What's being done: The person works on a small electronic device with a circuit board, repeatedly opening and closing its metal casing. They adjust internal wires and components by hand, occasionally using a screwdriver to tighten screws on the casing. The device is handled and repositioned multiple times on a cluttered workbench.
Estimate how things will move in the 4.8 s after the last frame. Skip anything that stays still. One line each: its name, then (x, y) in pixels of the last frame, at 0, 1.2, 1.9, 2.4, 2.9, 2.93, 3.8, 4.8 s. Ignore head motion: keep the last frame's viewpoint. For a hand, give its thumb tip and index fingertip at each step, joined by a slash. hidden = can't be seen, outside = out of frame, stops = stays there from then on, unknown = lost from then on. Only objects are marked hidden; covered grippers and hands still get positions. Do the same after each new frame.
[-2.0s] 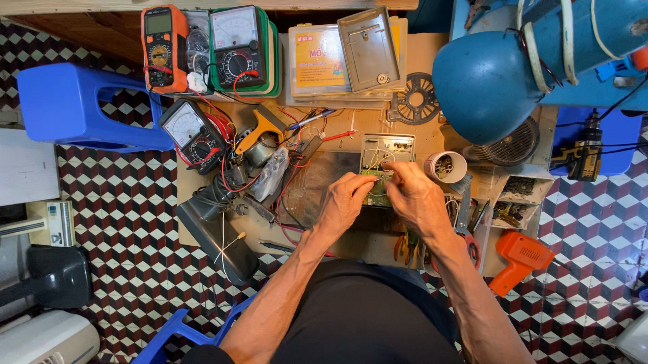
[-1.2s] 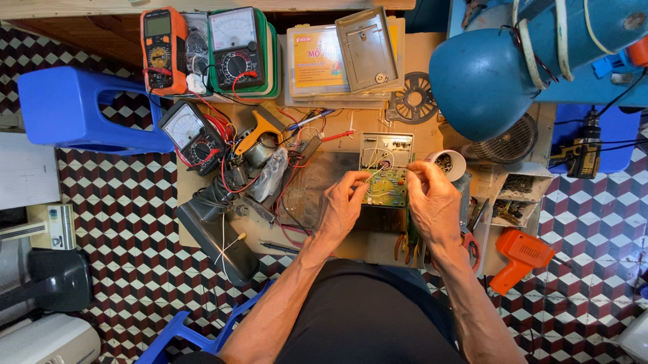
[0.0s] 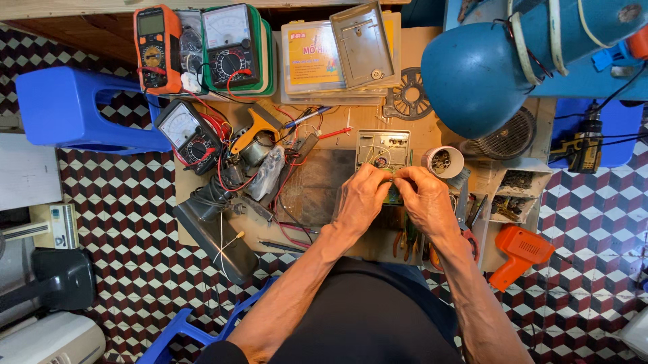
right hand: (399, 180)/(400, 176) (413, 173)/(410, 171) (417, 150)/(415, 146) (404, 175)/(404, 164) (400, 176)/(397, 164) (400, 176)/(397, 164) (397, 175)/(398, 166) (407, 172)/(410, 161)

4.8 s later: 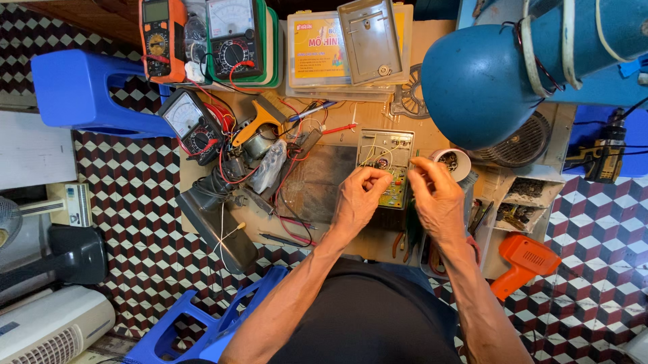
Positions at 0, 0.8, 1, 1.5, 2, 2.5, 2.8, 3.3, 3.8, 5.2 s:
open beige electronic device with circuit board: (384, 167) (381, 167) (381, 168) (403, 156) (409, 156) (413, 155) (417, 153) (422, 152) (421, 154) (416, 155)
left hand: (387, 178)/(386, 178) (388, 177)/(383, 178) (386, 179)/(382, 180) (393, 178)/(392, 174) (396, 176)/(395, 171) (399, 177)/(398, 171) (402, 175)/(401, 169) (410, 176)/(410, 168) (406, 179)/(407, 171) (400, 177)/(401, 171)
right hand: (411, 174)/(415, 162) (408, 136)/(402, 146) (410, 134)/(407, 146) (450, 149)/(438, 152) (450, 166)/(443, 156) (458, 168)/(454, 155) (428, 181)/(446, 152) (434, 175)/(446, 160) (433, 177)/(447, 161) (424, 175)/(441, 152)

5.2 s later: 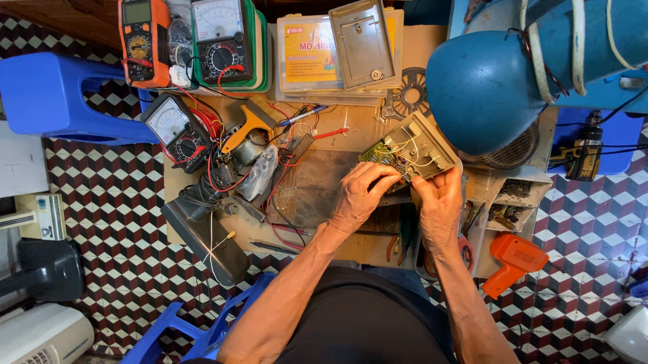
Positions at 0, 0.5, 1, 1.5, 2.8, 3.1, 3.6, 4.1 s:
open beige electronic device with circuit board: (409, 158) (409, 157) (411, 157) (412, 157) (425, 156) (428, 159) (421, 161) (421, 156)
left hand: (394, 181)/(395, 174) (395, 181)/(394, 175) (397, 181)/(395, 175) (397, 180)/(395, 175) (375, 177)/(368, 157) (384, 167)/(381, 145) (377, 164)/(374, 149) (407, 186)/(396, 157)
right hand: (417, 178)/(433, 154) (414, 174)/(425, 157) (416, 172)/(427, 152) (418, 171)/(429, 150) (435, 171)/(442, 148) (438, 174)/(446, 149) (431, 178)/(440, 156) (429, 173)/(439, 151)

